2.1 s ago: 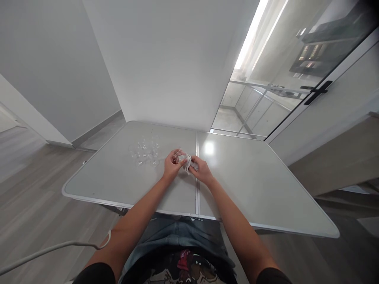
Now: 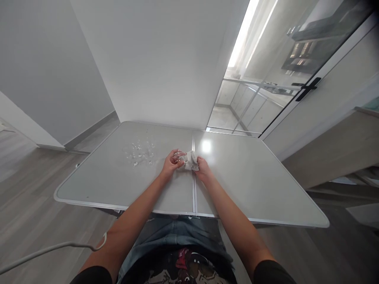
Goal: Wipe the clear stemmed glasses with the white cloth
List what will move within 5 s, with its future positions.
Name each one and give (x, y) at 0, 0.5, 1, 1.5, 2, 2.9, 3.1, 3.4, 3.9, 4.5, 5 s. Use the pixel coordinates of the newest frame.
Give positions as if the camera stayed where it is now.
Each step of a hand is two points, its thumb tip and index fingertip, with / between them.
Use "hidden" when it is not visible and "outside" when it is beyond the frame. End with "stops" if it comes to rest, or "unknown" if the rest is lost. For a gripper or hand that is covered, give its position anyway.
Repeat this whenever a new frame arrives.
white cloth: (191, 161) (195, 154) (193, 156) (195, 155) (197, 153) (194, 153) (193, 153) (187, 157) (189, 154) (194, 178) (192, 168)
left hand: (184, 162)/(181, 153) (180, 157)/(170, 149) (180, 157)/(172, 149) (182, 159)/(174, 150) (182, 160)/(175, 150) (182, 160)/(175, 150) (184, 162)/(178, 151) (182, 159)/(175, 151) (185, 162)/(179, 152) (185, 164)/(178, 150) (190, 169)/(185, 154)
right hand: (193, 157)/(191, 157) (197, 153)/(194, 151) (195, 154)/(194, 151) (197, 154)/(196, 151) (198, 154)/(197, 150) (203, 151)/(191, 148) (189, 159)/(187, 150) (187, 166)/(180, 157) (187, 160)/(185, 158) (184, 166)/(182, 163) (184, 165)/(184, 164)

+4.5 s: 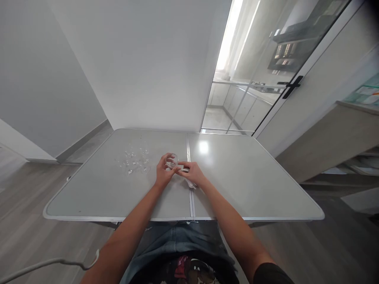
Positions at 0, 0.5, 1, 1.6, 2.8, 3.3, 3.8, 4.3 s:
white cloth: (190, 181) (187, 171) (207, 168) (205, 168) (215, 163) (210, 171) (204, 172) (195, 147)
clear stemmed glass: (173, 163) (178, 166) (209, 152) (206, 151) stops
clear stemmed glass: (144, 163) (144, 163) (144, 163) (144, 163) (139, 164) (141, 159) (156, 160) (178, 162)
left hand: (180, 168)/(172, 155) (185, 173)/(179, 158) (180, 165)/(176, 158) (182, 166)/(180, 171) (146, 168)/(136, 169) (147, 164)/(140, 164) (161, 163)/(160, 162) (174, 168)/(173, 166)
right hand: (179, 170)/(177, 167) (179, 169)/(179, 168) (203, 156)/(203, 157) (202, 155)/(203, 156) (217, 156)/(220, 156) (216, 167)/(217, 164) (209, 173)/(207, 167) (198, 150)/(195, 157)

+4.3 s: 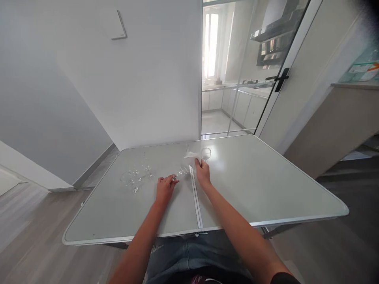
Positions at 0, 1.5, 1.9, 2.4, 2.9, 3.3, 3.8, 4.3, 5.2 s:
white cloth: (193, 155) (185, 169) (188, 174) (191, 170) (239, 161) (188, 170) (185, 175) (186, 174) (188, 172)
clear stemmed glass: (181, 172) (180, 173) (175, 170) (173, 167) (176, 169) (182, 176) stops
left hand: (177, 179)/(177, 177) (177, 178)/(176, 178) (172, 176)/(170, 175) (170, 175)/(168, 174) (173, 176)/(172, 174) (178, 180)/(177, 178) (179, 183)/(179, 180) (180, 183)/(179, 181) (181, 183)/(179, 184)
right hand: (196, 158)/(195, 165) (188, 169)/(186, 165) (190, 170)/(190, 172) (196, 160)/(196, 164) (261, 151)/(256, 147) (189, 171)/(189, 169) (190, 181)/(188, 173) (194, 180)/(187, 173) (194, 180)/(186, 172)

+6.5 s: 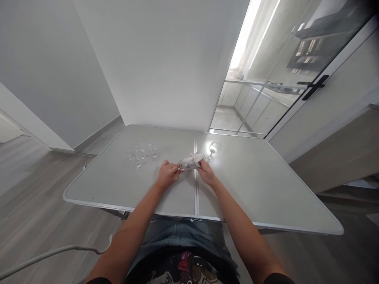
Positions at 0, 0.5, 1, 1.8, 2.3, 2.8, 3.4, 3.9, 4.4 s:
white cloth: (193, 161) (195, 161) (193, 164) (194, 165) (193, 165) (203, 157) (189, 164) (187, 171) (190, 166)
clear stemmed glass: (187, 163) (189, 163) (188, 167) (190, 168) (189, 168) (186, 162) (193, 174) (189, 173) (186, 162)
left hand: (183, 169)/(181, 168) (183, 169)/(181, 167) (183, 171)/(181, 170) (184, 171)/(183, 170) (184, 171)/(181, 172) (181, 166)/(179, 166) (191, 181)/(185, 185) (183, 173)/(181, 178) (183, 166)/(178, 174)
right hand: (197, 169)/(193, 162) (200, 167)/(196, 159) (198, 170)/(192, 163) (199, 170)/(194, 163) (198, 170)/(193, 165) (208, 163)/(209, 156) (199, 162)/(196, 164) (193, 174)/(194, 177) (193, 162)/(192, 165)

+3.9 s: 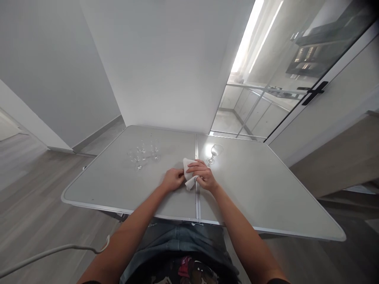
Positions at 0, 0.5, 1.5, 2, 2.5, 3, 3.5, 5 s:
white cloth: (189, 174) (192, 169) (198, 169) (192, 168) (189, 167) (196, 165) (197, 166) (193, 165)
clear stemmed glass: (190, 175) (188, 164) (194, 172) (198, 179) (190, 171) (189, 163) (194, 171) hidden
left hand: (185, 176)/(183, 181) (184, 168)/(179, 177) (190, 178)/(183, 183) (190, 183)/(186, 185) (181, 176)/(180, 178) (184, 168)/(178, 176) (191, 178)/(182, 183) (184, 174)/(181, 178)
right hand: (194, 177)/(196, 180) (195, 165)/(194, 168) (207, 160)/(207, 163) (199, 165)/(197, 168) (195, 175)/(194, 179) (206, 160)/(201, 158) (204, 158)/(203, 159) (204, 167)/(204, 171)

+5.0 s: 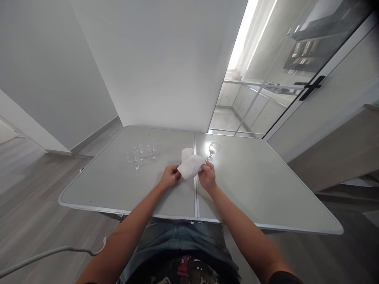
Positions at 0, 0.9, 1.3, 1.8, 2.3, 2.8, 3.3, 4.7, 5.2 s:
white cloth: (190, 164) (188, 163) (189, 166) (190, 171) (189, 168) (186, 167) (190, 180) hidden (187, 169)
left hand: (182, 173)/(179, 177) (184, 170)/(178, 162) (184, 170)/(179, 160) (184, 171)/(180, 159) (182, 170)/(180, 160) (179, 166)/(178, 159) (179, 172)/(183, 164) (178, 170)/(180, 162) (178, 168)/(178, 161)
right hand: (201, 165)/(202, 170) (185, 169)/(184, 171) (186, 171)/(184, 171) (185, 173)/(185, 167) (183, 175)/(183, 169) (184, 172)/(185, 172) (188, 172)/(187, 175) unknown

